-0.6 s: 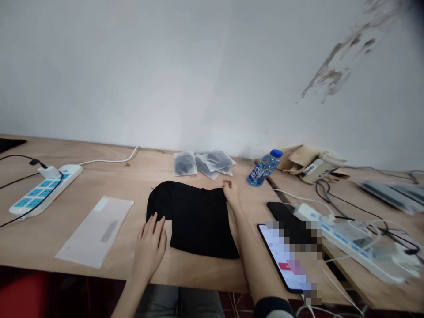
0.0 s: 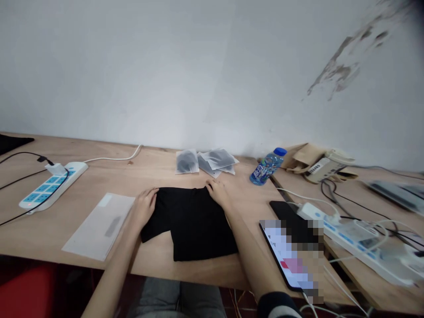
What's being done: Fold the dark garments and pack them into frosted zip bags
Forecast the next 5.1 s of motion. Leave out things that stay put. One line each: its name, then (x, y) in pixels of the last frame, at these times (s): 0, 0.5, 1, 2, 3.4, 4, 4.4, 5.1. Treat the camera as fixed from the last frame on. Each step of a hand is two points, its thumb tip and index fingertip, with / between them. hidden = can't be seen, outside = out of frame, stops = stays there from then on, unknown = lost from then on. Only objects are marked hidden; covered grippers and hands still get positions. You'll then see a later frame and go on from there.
black garment: (192, 221) (192, 215) (194, 215) (177, 223) (175, 217) (169, 213) (172, 215) (189, 212)
left hand: (155, 196)/(160, 190) (158, 181)/(159, 183) (150, 208)/(153, 206) (206, 232)/(205, 213) (197, 221)/(194, 212) (196, 217)/(191, 217) (208, 220)/(206, 217) (188, 195)/(185, 198)
right hand: (207, 184)/(205, 184) (219, 185)/(218, 187) (233, 209)/(233, 209) (214, 209)/(208, 205) (215, 230)/(210, 229) (195, 256)/(186, 247) (222, 247)/(217, 243) (181, 245)/(188, 220)

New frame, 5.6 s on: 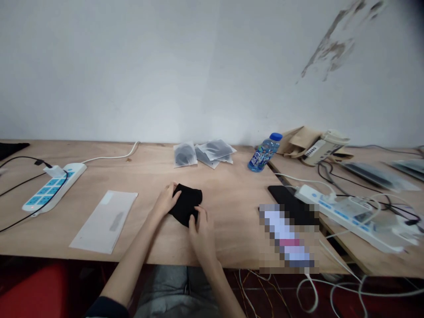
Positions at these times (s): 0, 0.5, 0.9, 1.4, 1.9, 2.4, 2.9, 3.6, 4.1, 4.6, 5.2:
black garment: (185, 203) (187, 215) (189, 214) (185, 215) (190, 218) (202, 232) (200, 232) (197, 226) (198, 232) (199, 229) (200, 221)
frosted zip bag: (106, 220) (106, 220) (106, 220) (103, 220) (109, 216) (171, 191) (189, 197) (187, 194) (189, 196) (191, 200) (190, 204)
left hand: (179, 192)/(179, 188) (189, 206)/(197, 196) (190, 202)/(190, 190) (134, 214)/(132, 208) (121, 224)/(122, 219) (168, 209)/(176, 198) (178, 216)/(185, 201) (182, 220)/(185, 200) (180, 224)/(189, 203) (176, 227)/(191, 216) (181, 230)/(195, 215)
right hand: (194, 216)/(193, 207) (197, 214)/(192, 202) (196, 217)/(192, 203) (192, 207)/(196, 199) (198, 210)/(195, 206) (213, 222)/(210, 208) (210, 221)/(204, 204) (209, 218)/(208, 202) (206, 217)/(200, 204) (206, 214)/(205, 204) (206, 207)/(204, 204)

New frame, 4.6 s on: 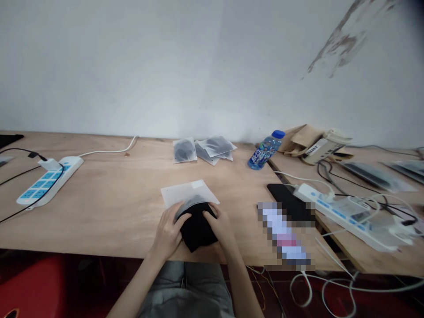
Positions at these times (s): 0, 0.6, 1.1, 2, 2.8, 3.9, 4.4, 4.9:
black garment: (197, 225) (198, 217) (198, 219) (190, 204) (191, 212) (178, 218) (175, 211) (193, 210)
frosted zip bag: (189, 196) (189, 200) (190, 197) (191, 200) (192, 212) (179, 218) (176, 210) (191, 208)
left hand: (174, 223)/(189, 212) (179, 226)/(194, 211) (174, 226)/(190, 205) (182, 227)/(200, 210) (212, 190)/(216, 193) (187, 185)/(187, 188) (173, 177)/(173, 180) (188, 204)/(188, 192)
right hand: (205, 210)/(203, 200) (204, 204)/(203, 200) (210, 233)/(208, 210) (210, 210)/(206, 202) (216, 211)/(208, 201) (190, 186)/(189, 190) (200, 213)/(201, 222) (202, 205)/(196, 195)

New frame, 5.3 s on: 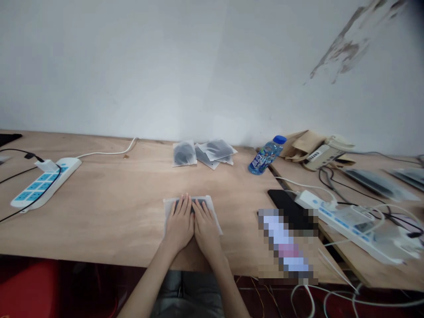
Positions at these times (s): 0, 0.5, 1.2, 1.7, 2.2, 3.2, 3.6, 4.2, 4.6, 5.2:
black garment: (192, 214) (192, 214) (194, 176) stops
frosted zip bag: (192, 214) (192, 214) (194, 176) stops
frosted zip bag: (205, 158) (205, 158) (205, 158) (205, 158) (205, 158) (205, 158) (207, 155) (201, 197) (194, 245) (180, 242)
navy blue garment: hidden hidden hidden hidden hidden hidden hidden hidden (193, 245) (177, 240)
left hand: (192, 214)/(193, 197) (185, 234)/(190, 214) (190, 187)/(191, 176) (190, 186)/(194, 183) (188, 182)/(189, 191) (190, 185)/(190, 193) (190, 184)/(190, 194) (152, 203)/(155, 209) (210, 222)/(212, 225) (207, 218)/(215, 219)
right hand: (197, 216)/(192, 202) (196, 237)/(193, 217) (193, 187)/(193, 178) (196, 184)/(193, 179) (196, 183)/(194, 188) (215, 167)/(218, 166) (212, 158)/(211, 160) unknown

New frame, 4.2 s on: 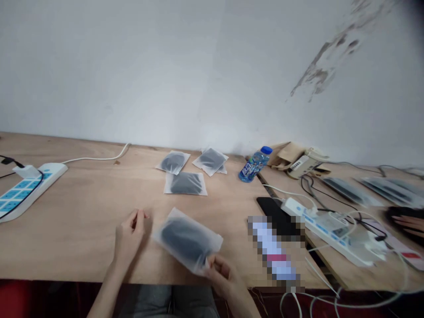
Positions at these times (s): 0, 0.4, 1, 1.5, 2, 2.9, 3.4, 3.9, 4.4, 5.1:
frosted zip bag: (193, 204) (186, 257) (171, 254) (183, 254) (175, 253) (173, 265) (168, 264) (169, 253) (145, 251) (114, 249)
navy blue garment: hidden (184, 256) (168, 252) (181, 253) (173, 255) (167, 261) (165, 255) (169, 244) (178, 254) (182, 245)
left hand: (142, 213)/(146, 219) (201, 232)/(203, 235) (198, 228)/(206, 228) (173, 223)/(177, 224) (149, 220)/(153, 217) (189, 208)/(191, 210) (190, 205)/(193, 203) (156, 227)/(153, 241) (128, 225)/(128, 231) (163, 241)/(163, 235)

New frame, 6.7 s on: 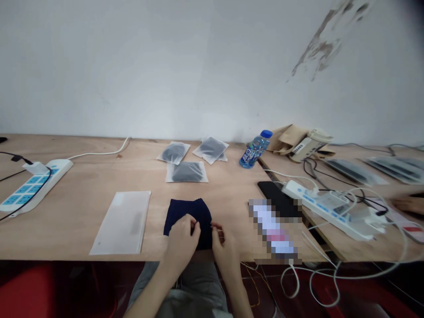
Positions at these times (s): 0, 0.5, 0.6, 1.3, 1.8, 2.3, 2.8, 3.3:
navy blue garment: (190, 220) (171, 223) (172, 223) (174, 223) (179, 223) (180, 223) (176, 210) (179, 208)
left hand: (195, 221)/(195, 225) (120, 226)/(118, 223) (126, 225)/(122, 221) (136, 222)/(136, 217) (125, 237)/(135, 228) (123, 240)/(128, 237) (148, 174)/(147, 174) (150, 238)/(147, 231)
right hand: (214, 226)/(211, 223) (207, 224)/(210, 219) (206, 225)/(207, 217) (213, 214)/(212, 217) (228, 233)/(218, 224) (234, 232)/(226, 226) (222, 180)/(220, 184) (219, 219)/(217, 214)

